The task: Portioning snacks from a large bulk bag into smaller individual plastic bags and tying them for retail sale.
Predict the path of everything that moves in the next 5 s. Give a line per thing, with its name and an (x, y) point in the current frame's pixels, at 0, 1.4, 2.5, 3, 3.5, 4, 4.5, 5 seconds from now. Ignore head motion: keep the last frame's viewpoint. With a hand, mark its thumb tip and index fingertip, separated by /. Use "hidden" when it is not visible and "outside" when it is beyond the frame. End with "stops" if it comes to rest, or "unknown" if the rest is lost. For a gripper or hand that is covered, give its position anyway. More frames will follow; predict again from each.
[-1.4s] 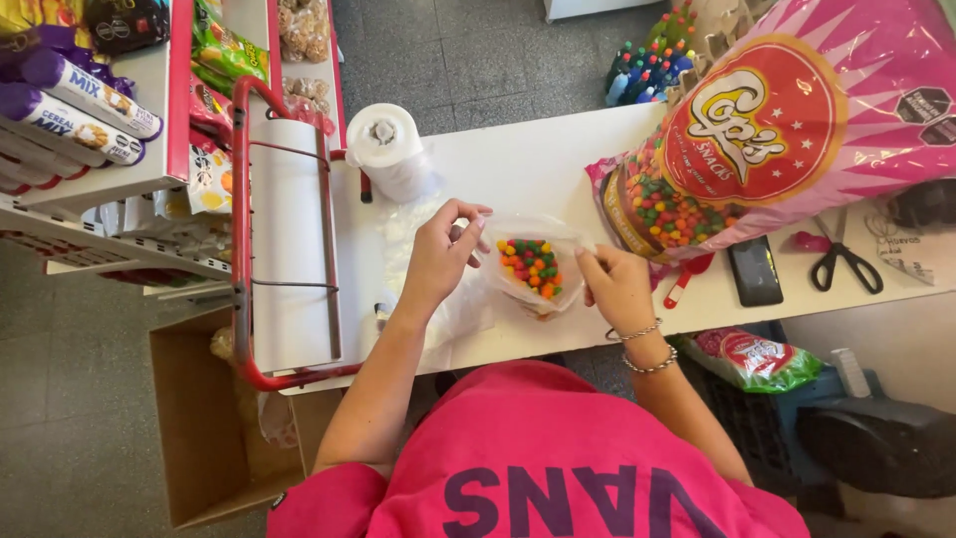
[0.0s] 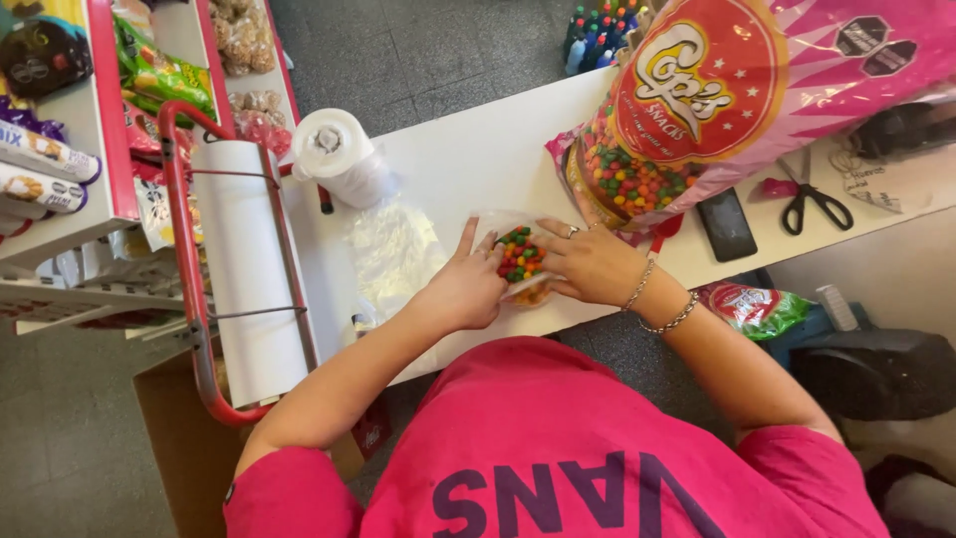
large pink Cop's snack bag: (732, 105) (813, 175) (698, 289) (710, 282) (719, 276) (716, 279) (720, 278) (709, 283)
small clear bag of colorful snacks: (523, 260) (513, 265) (500, 275) (503, 275) (504, 275) (502, 274) stops
left hand: (496, 300)/(501, 285) (488, 277)/(483, 251) (473, 283)/(477, 247) (478, 282)/(478, 246) (478, 285)/(478, 246) (477, 285)/(477, 245) (473, 284)/(478, 244) (469, 285)/(475, 246)
right hand: (545, 284)/(548, 266) (830, 299)/(808, 301) (847, 330)/(867, 314) unknown

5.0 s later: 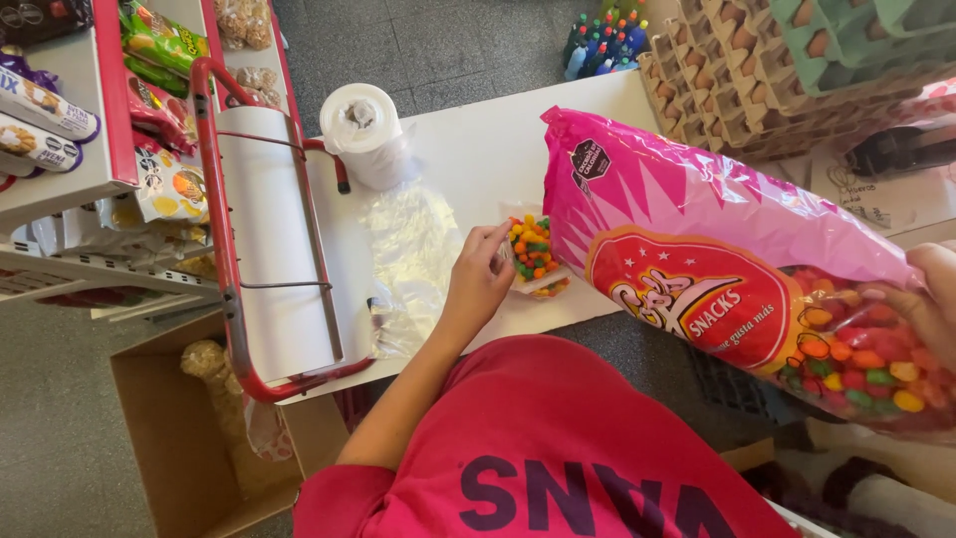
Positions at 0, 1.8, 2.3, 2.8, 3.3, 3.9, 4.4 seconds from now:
large pink Cop's snack bag: (735, 272) (809, 282) (892, 85) (754, 66) (775, 85) stops
small clear bag of colorful snacks: (533, 251) (544, 247) (546, 251) (545, 248) (536, 245) (541, 242) (561, 233)
left hand: (505, 262)/(514, 222) (504, 252)/(508, 218) (507, 265)/(511, 226) (512, 266)/(513, 228) (498, 246)/(490, 261) (506, 238)/(492, 254) (534, 259)/(531, 250)
right hand: (864, 287)/(905, 276) outside/(932, 415) (808, 190)/(813, 184) (707, 173)/(741, 173) (572, 224)/(585, 236) (594, 221)/(600, 220) (641, 234)/(654, 217)

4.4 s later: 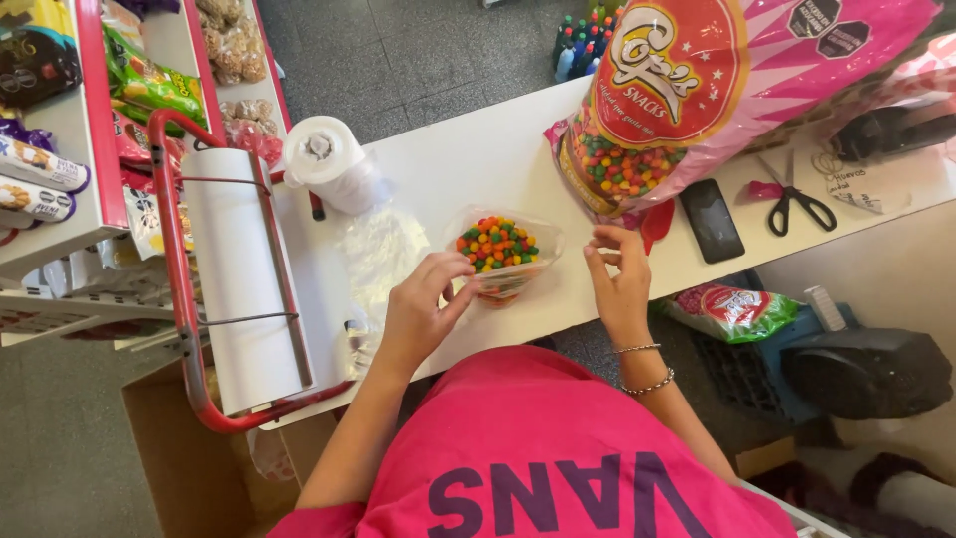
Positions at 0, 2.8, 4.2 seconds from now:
large pink Cop's snack bag: (717, 82) (701, 204) (671, 204)
small clear bag of colorful snacks: (500, 251) (494, 259) (495, 277)
left hand: (476, 279)/(471, 271) (490, 286)/(495, 282) (507, 299)/(510, 294)
right hand: (595, 244)/(606, 225) (835, 186)/(862, 168) (782, 171)/(821, 156)

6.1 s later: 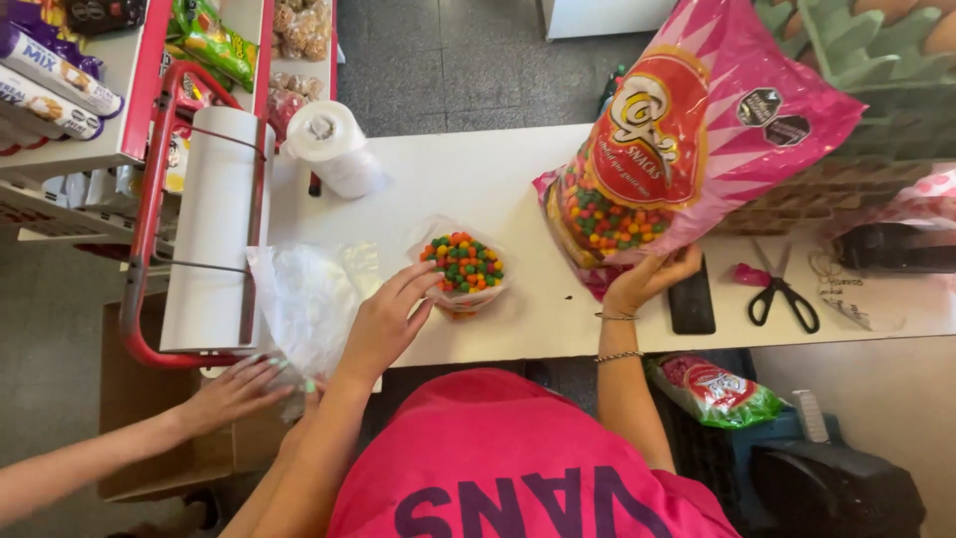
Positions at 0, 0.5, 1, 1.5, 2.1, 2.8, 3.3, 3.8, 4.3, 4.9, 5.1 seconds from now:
large pink Cop's snack bag: (680, 142) (666, 163) stops
small clear bag of colorful snacks: (462, 267) (460, 275) (477, 271) (487, 290) (474, 286) (491, 311) (465, 308) (462, 279) (491, 312) (505, 324) (505, 322)
left hand: (428, 299)/(442, 276) (437, 298)/(445, 294) (437, 302)/(439, 301) (455, 299)/(444, 293) (476, 281)/(476, 291) (473, 292)/(476, 270) (454, 282)/(448, 279) (473, 290)/(478, 293) (475, 310)/(473, 306) (497, 281)/(497, 276) (492, 286)/(493, 277)
right hand: (666, 249)/(693, 240) (504, 260)/(502, 260) (541, 300)/(490, 263) (529, 291)/(531, 254) (509, 334)/(516, 333) (492, 275)/(491, 269) (476, 287)/(474, 276) (483, 295)/(487, 287) (512, 300)/(518, 302) (506, 275)/(496, 275) (508, 275)/(499, 274)

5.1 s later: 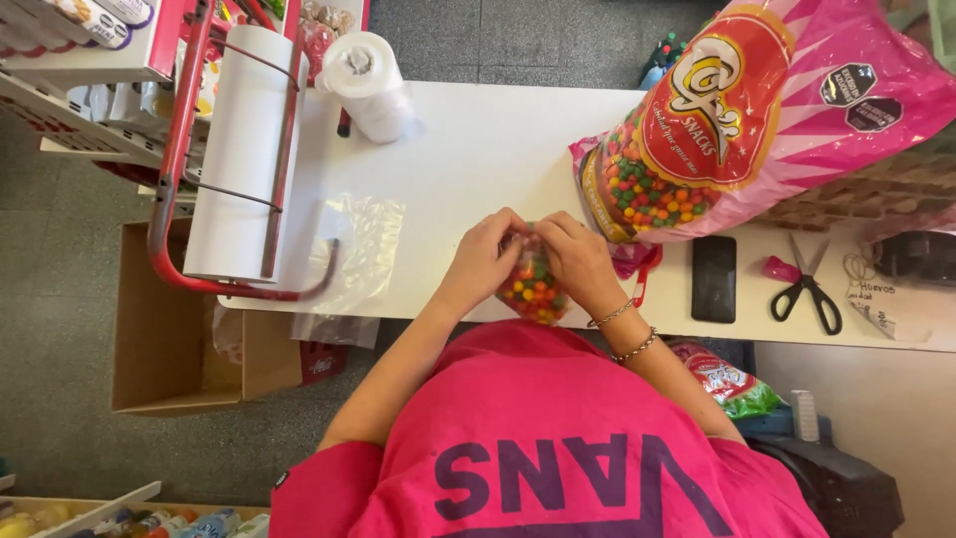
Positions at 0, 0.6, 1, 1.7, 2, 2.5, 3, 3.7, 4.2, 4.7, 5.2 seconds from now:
small clear bag of colorful snacks: (533, 279) (492, 233) (512, 260) (504, 264) (495, 262) (514, 254) (517, 252) (534, 144) stops
small clear plastic bag: (353, 262) (353, 262) (353, 262) (353, 262) (353, 262) (353, 262) (353, 262) (353, 262) (430, 264) (448, 262) (451, 257)
left hand: (524, 242)/(527, 232) (523, 241)/(519, 244) (516, 243)/(524, 235) (508, 258)/(506, 269) (504, 257)/(501, 272) (509, 256)/(511, 256) (499, 247)/(499, 244) (453, 270)/(433, 249) (432, 246)/(417, 227) (454, 270)/(441, 230) (415, 262)/(416, 225)
right hand: (542, 233)/(532, 230) (532, 233)/(525, 236) (531, 239)/(524, 240) (505, 290)/(496, 253) (503, 270)/(512, 255) (525, 259)/(522, 248) (533, 254)/(536, 246) (519, 172)/(522, 114) (467, 322)/(458, 266) (443, 249)/(453, 265) (505, 274)/(501, 249)

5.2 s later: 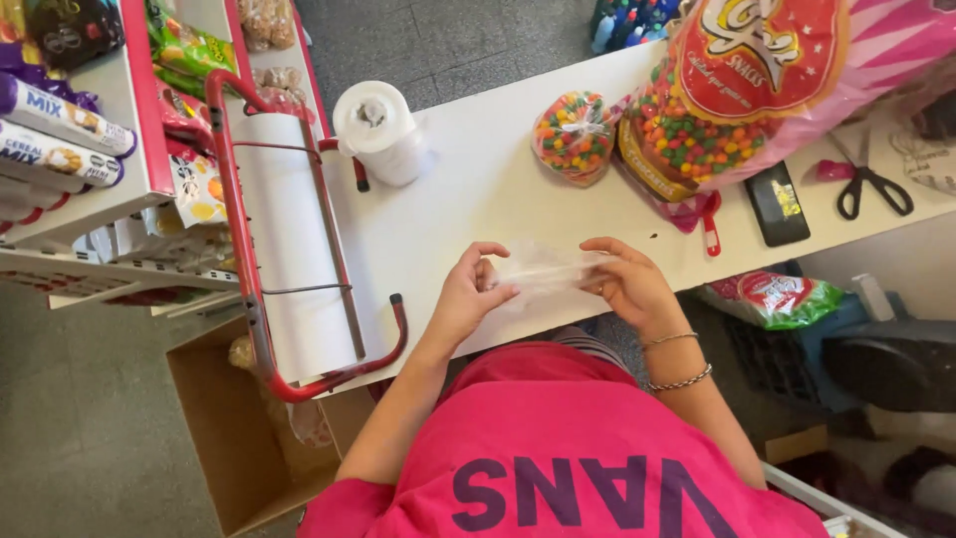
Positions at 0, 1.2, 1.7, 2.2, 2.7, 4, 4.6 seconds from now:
large pink Cop's snack bag: (762, 82) (762, 82) (762, 82) (762, 82) (762, 82) (821, 59) (797, 177)
small clear plastic bag: (544, 273) (623, 256) (592, 228) (596, 197) (603, 213) (530, 237) (542, 224)
left hand: (517, 291)/(503, 254) (583, 272)/(590, 280) (562, 289)/(551, 300) (556, 225)/(564, 231) (545, 239)/(544, 242) (501, 261)/(517, 263) (517, 252)/(507, 266)
right hand: (600, 270)/(586, 247) (689, 145)/(693, 200) (649, 278)/(668, 245) (663, 212)/(657, 211) (678, 227)/(682, 228) (833, 165)/(836, 151) outside/(940, 221)

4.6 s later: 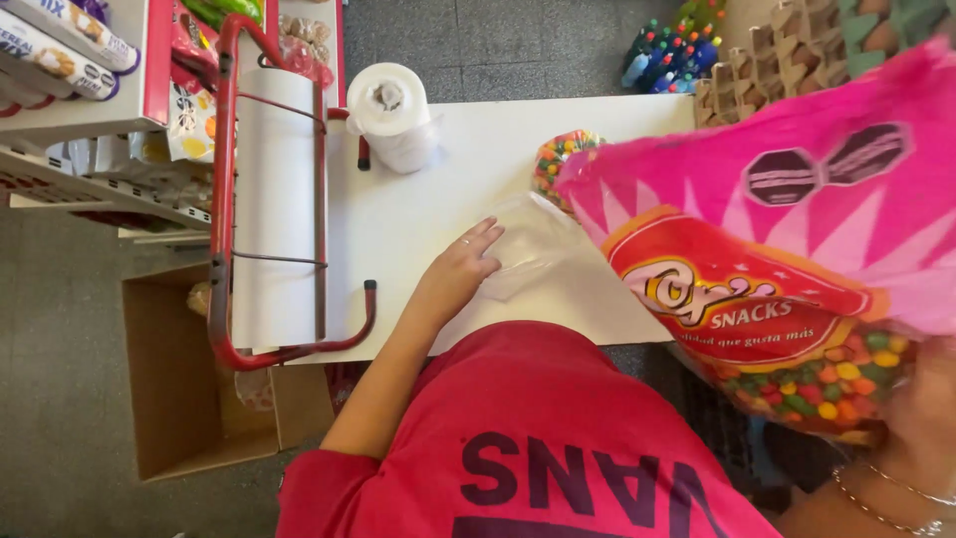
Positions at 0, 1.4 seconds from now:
large pink Cop's snack bag: (769, 262) (682, 264)
small clear plastic bag: (523, 244) (506, 255)
left hand: (492, 266)/(478, 278) (497, 264)/(502, 257)
right hand: (942, 330)/(888, 336) (826, 271)/(861, 298)

